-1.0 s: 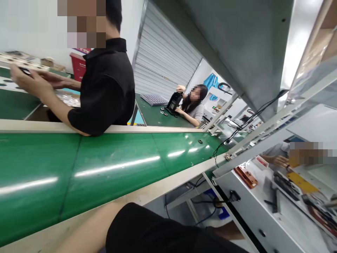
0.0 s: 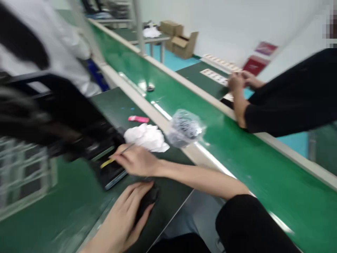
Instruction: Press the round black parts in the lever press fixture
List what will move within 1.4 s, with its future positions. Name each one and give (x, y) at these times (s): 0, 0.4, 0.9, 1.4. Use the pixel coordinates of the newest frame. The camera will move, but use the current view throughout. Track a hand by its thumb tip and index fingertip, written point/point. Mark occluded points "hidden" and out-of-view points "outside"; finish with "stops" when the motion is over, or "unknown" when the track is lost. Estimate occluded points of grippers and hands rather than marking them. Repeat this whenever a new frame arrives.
thin metal rod tool: hidden (132, 150) (134, 150) (165, 179)
left hand: (146, 204)/(153, 187) (154, 213)/(143, 189) (153, 211)/(146, 191) (151, 209)/(143, 189)

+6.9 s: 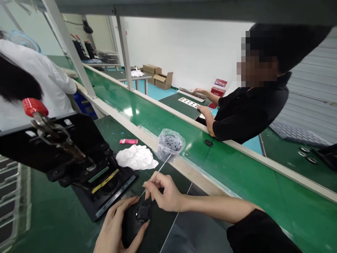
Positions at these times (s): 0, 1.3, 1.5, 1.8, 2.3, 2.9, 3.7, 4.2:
thin metal rod tool: (155, 176) (155, 187) (154, 188) (148, 206) (143, 201) (199, 161) (191, 161) (196, 162)
black round-topped holder: (137, 218) (137, 222) (137, 223) (132, 226) (131, 225) (134, 222) (137, 216) (130, 211)
round black ring part: hidden hidden hidden hidden (190, 152) (190, 152) (199, 156) (212, 174)
left hand: (141, 218)/(136, 200) (144, 226)/(139, 208) (144, 225)/(139, 208) (140, 221)/(137, 207) (140, 217)/(137, 207) (142, 219)/(138, 207) (143, 219)/(135, 198) (136, 214)/(129, 193)
right hand: (142, 186)/(147, 189) (140, 206)/(141, 213) (140, 205)/(141, 212) (136, 212)/(137, 216) (133, 212)/(139, 214) (187, 169)/(189, 176) (198, 160)/(195, 150) (211, 180)/(212, 167)

